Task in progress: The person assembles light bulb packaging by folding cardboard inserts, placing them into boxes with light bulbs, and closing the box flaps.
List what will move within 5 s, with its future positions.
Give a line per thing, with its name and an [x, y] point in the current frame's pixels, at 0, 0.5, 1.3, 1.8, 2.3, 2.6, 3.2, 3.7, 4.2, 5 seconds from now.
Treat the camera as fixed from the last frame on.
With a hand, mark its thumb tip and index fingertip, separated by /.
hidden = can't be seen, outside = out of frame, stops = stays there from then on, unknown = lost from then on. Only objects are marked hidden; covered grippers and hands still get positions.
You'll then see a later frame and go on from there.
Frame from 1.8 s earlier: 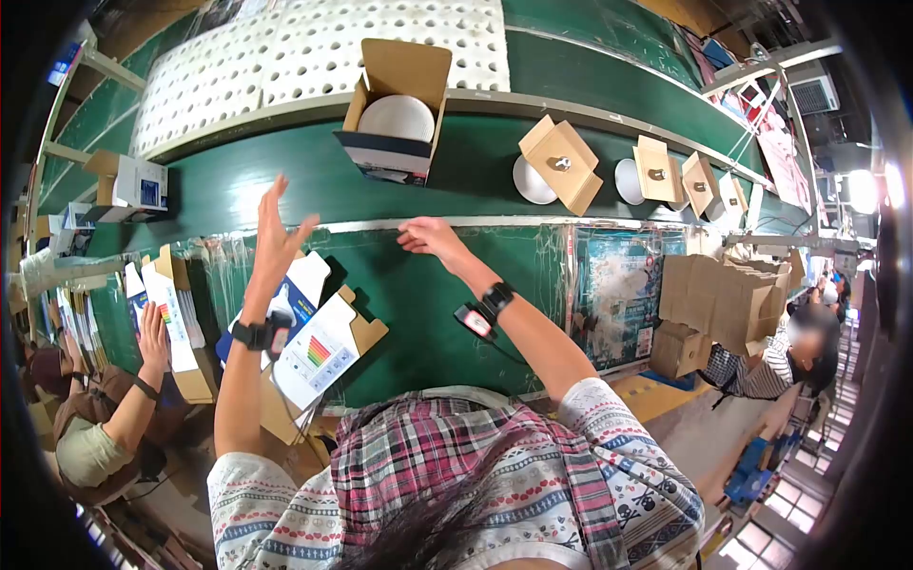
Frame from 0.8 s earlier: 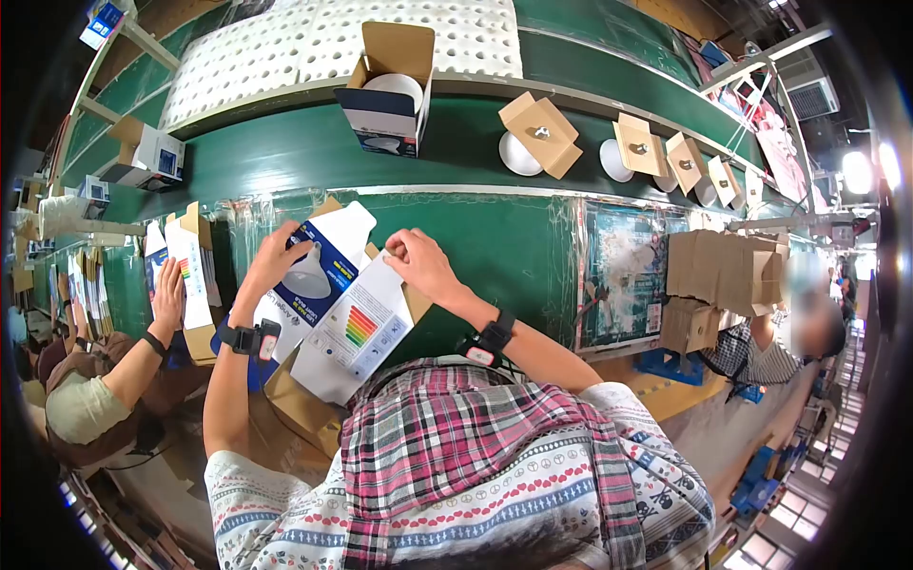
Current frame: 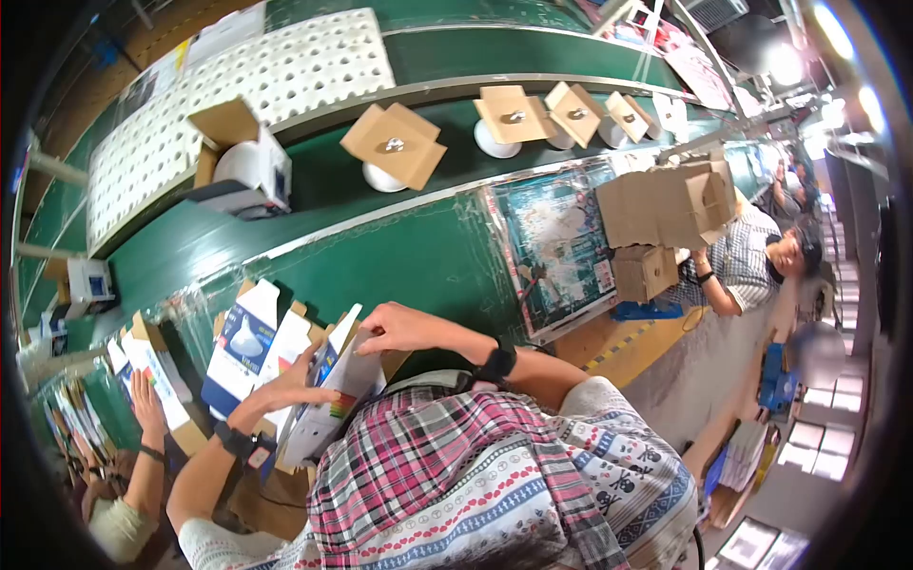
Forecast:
blue and white light bulb box: [331, 388] [301, 346] [331, 341] [355, 353] [331, 332] [316, 323] [358, 294] [355, 288] [356, 299] [378, 288]
white bulb with cardboard insert: [392, 148] [370, 154] [383, 308] hidden hidden hidden hidden hidden hidden hidden
left hand: [339, 400]/[318, 346] [312, 365]/[261, 291] [354, 380]/[299, 309] [384, 392]/[341, 315] [361, 363]/[305, 293] [341, 331]/[277, 275] [329, 236]/[324, 230] [331, 234]/[335, 220] [342, 231]/[333, 250] [313, 316]/[319, 306]
right hand: [361, 347]/[369, 348] [367, 161]/[363, 146] [369, 292]/[362, 291] [375, 325]/[361, 319] [371, 253]/[364, 247] [368, 261]/[353, 263] [361, 208]/[348, 220] [358, 224]/[355, 211] [355, 240]/[369, 256] [433, 224]/[418, 236]

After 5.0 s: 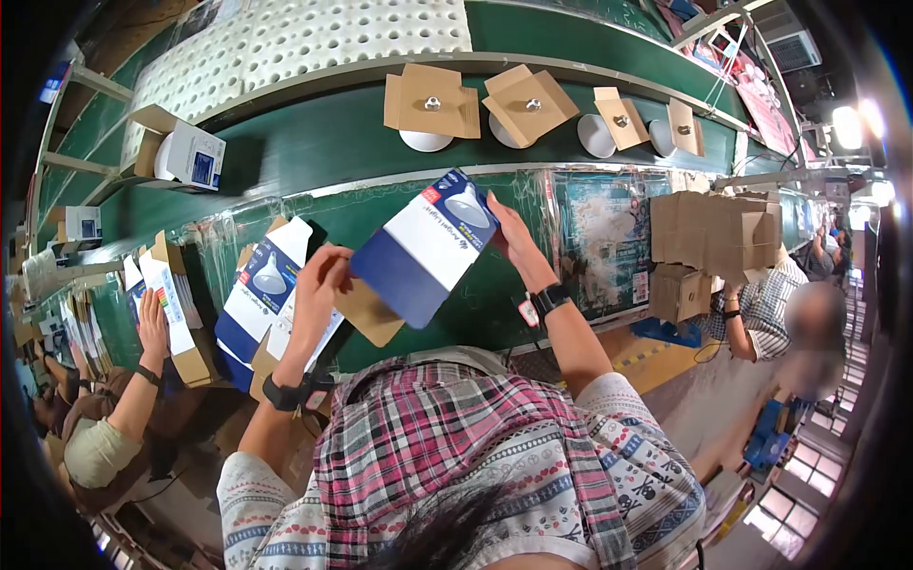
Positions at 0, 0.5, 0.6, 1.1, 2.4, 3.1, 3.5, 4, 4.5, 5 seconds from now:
blue and white light bulb box: [425, 249] [389, 256] [347, 246] [216, 131] [161, 162] stops
blue and white light bulb box: [271, 299] [271, 299] [271, 299] [271, 299] [314, 337] [310, 303] [292, 286] [347, 301] [364, 292] [329, 270]
white bulb with cardboard insert: hidden hidden hidden [245, 122] [198, 131] hidden hidden hidden hidden hidden
white bulb with cardboard insert: [528, 107] [528, 107] [528, 107] [528, 107] [528, 107] [412, 107] [368, 186] [399, 285] hidden hidden
left hand: [350, 265]/[358, 256] [399, 330]/[405, 279] [380, 307]/[370, 266] [237, 171]/[234, 163] [311, 336]/[284, 273] [311, 328]/[269, 247] [310, 319]/[266, 241] [369, 345]/[327, 265] [387, 333]/[341, 251] [361, 269]/[299, 216]
right hand: [489, 196]/[471, 205] [469, 231]/[441, 222] [439, 232]/[416, 221] [336, 204]/[333, 203] [342, 310]/[346, 315] [424, 117]/[415, 108] [407, 171]/[404, 168] [392, 262]/[384, 263] [390, 242]/[372, 242] [379, 210]/[361, 219]

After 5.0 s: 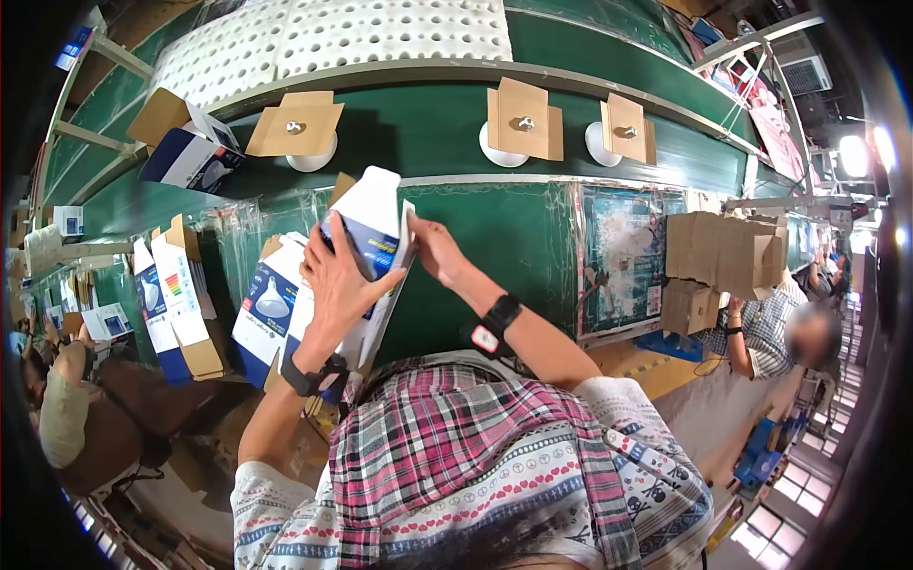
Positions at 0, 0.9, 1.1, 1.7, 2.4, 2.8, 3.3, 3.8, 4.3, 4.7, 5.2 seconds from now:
blue and white light bulb box: [357, 271] [417, 259] [418, 260] [419, 271] [425, 274] [458, 278] [468, 263] [440, 218] [476, 238] [456, 230] [520, 226]
white bulb with cardboard insert: hidden hidden hidden hidden hidden hidden [479, 254] [440, 219] [474, 244] [452, 235] hidden
white bulb with cardboard insert: [521, 125] [521, 125] [521, 125] [521, 125] [521, 125] [521, 125] [521, 125] [521, 125] [521, 125] [352, 128] [332, 146]
left hand: [394, 272]/[331, 214] [398, 186]/[405, 192] [399, 187]/[403, 192] [412, 193]/[404, 214] [373, 214]/[381, 217] [394, 269]/[407, 265] [491, 316]/[500, 289] [457, 296]/[471, 271] [387, 238]/[416, 215] [351, 134]/[350, 113] [327, 149]/[325, 142]
right hand: [413, 213]/[392, 221] [432, 188]/[426, 185] [440, 182]/[440, 169] [430, 208]/[438, 219] [449, 198]/[445, 210] [514, 214]/[498, 224] [522, 257]/[493, 248] [477, 279]/[467, 259] [515, 306]/[502, 264] [468, 285]/[449, 256] [589, 231]/[571, 221]

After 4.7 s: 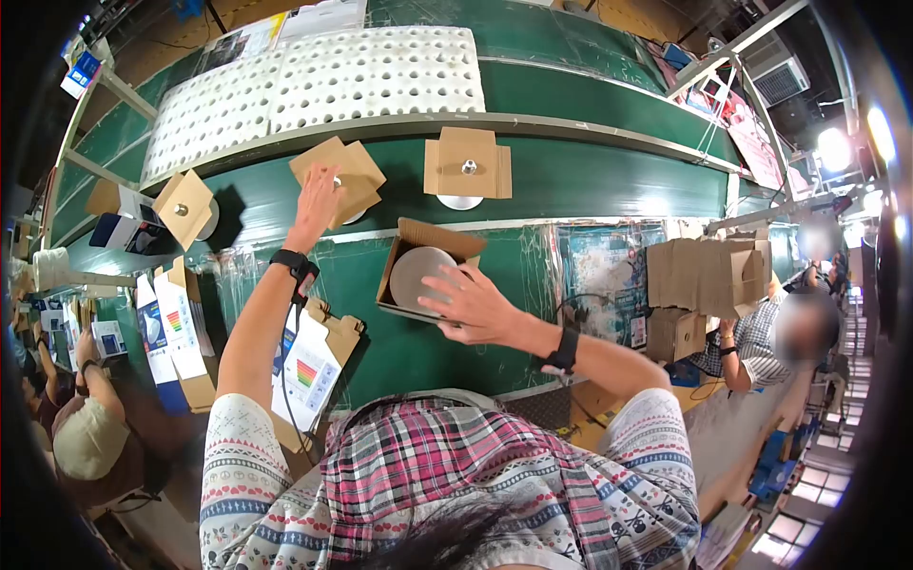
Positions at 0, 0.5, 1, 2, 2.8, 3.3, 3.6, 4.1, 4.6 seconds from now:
blue and white light bulb box: [427, 274] [490, 268] [447, 169] [180, 193] stops
blue and white light bulb box: [304, 368] [304, 368] [304, 368] [304, 368] [304, 368] [288, 354] [288, 350] [336, 381] [325, 390]
white bulb with cardboard insert: [424, 278] hidden hidden [182, 200] stops
white bulb with cardboard insert: [338, 182] [321, 199] [368, 282] [349, 289] [512, 234] [529, 237] stops
left hand: [338, 189]/[337, 168] [317, 202]/[315, 195] [371, 290]/[372, 280] [287, 333]/[249, 306] [270, 332]/[241, 308] [256, 319]/[244, 318] [254, 305]/[251, 293] [332, 344]/[325, 308] [332, 395]/[326, 344]
right hand: [444, 324]/[424, 298] [559, 268]/[542, 260] [529, 164]/[519, 158] [293, 186]/[278, 163] [513, 239]/[507, 225] [354, 313]/[349, 302] [327, 308]/[332, 293] [367, 355]/[367, 359] [340, 297]/[342, 305]

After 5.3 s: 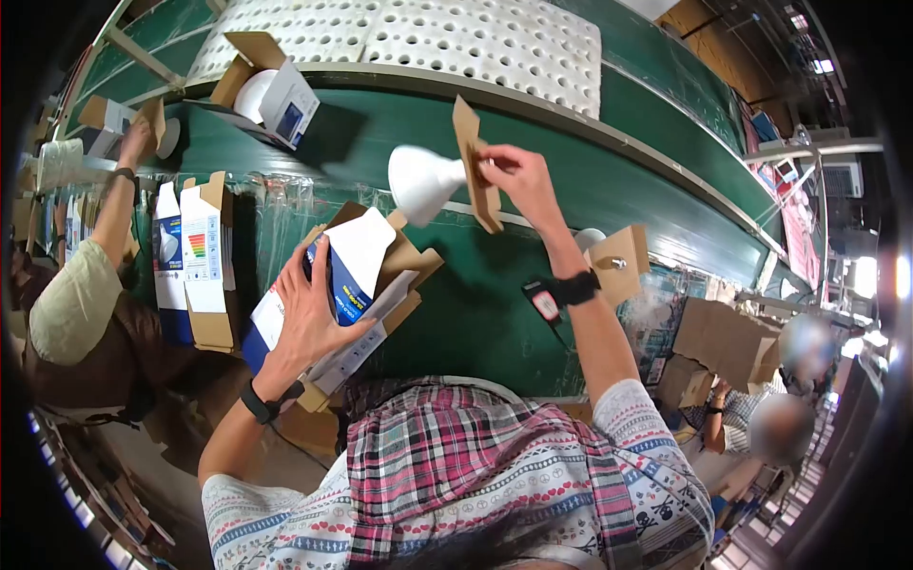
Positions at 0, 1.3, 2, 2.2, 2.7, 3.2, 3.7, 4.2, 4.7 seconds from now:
blue and white light bulb box: [347, 299] [433, 339] [407, 279] [442, 279] [480, 289] [484, 292] [484, 303] stops
left hand: [369, 326]/[324, 241] [464, 377]/[461, 299] [458, 288]/[421, 218] [471, 257]/[438, 195] [484, 220]/[482, 221] [487, 221]/[482, 232] [487, 223]/[488, 219] [495, 232]/[483, 246] [480, 227]/[479, 226]
right hand: [478, 170]/[474, 160] [463, 324]/[443, 309] [480, 245]/[462, 246] [515, 209]/[490, 207] [513, 212]/[500, 208] [512, 221]/[500, 219] [503, 247]/[506, 234] [503, 245]/[511, 255] [511, 241]/[510, 256]

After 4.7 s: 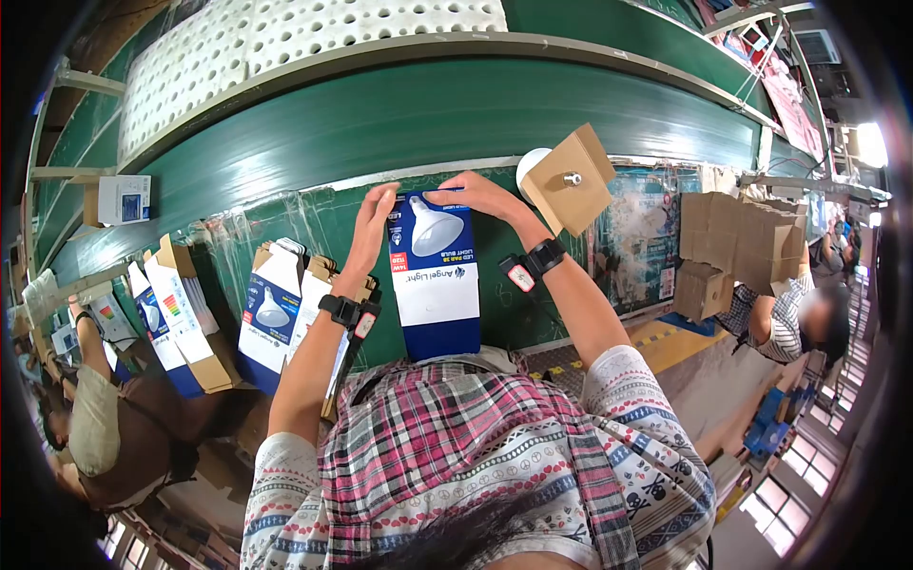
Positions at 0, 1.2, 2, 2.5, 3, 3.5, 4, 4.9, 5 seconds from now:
blue and white light bulb box: [435, 268] [439, 214] [392, 191] [382, 168] [423, 84] [373, 118] stops
blue and white light bulb box: [285, 316] [285, 316] [285, 316] [285, 316] [285, 316] [294, 329] [339, 371] [408, 370] [399, 358]
white bulb with cardboard insert: hidden [435, 229] hidden hidden hidden [373, 98] [373, 98] hidden hidden
left hand: [389, 194]/[396, 191] [396, 213]/[389, 232] [312, 223]/[332, 207] [301, 213]/[315, 204] [288, 300]/[248, 282] [255, 294]/[242, 290] [313, 307]/[311, 284] [412, 397]/[367, 299] [405, 379]/[357, 283]
right hand: [428, 197]/[440, 211] [485, 291]/[458, 262] [458, 122]/[438, 137] [411, 85]/[413, 109] [388, 43]/[415, 31] [337, 291]/[334, 275] [399, 370]/[408, 360] [530, 278]/[530, 277] [566, 208]/[576, 208]

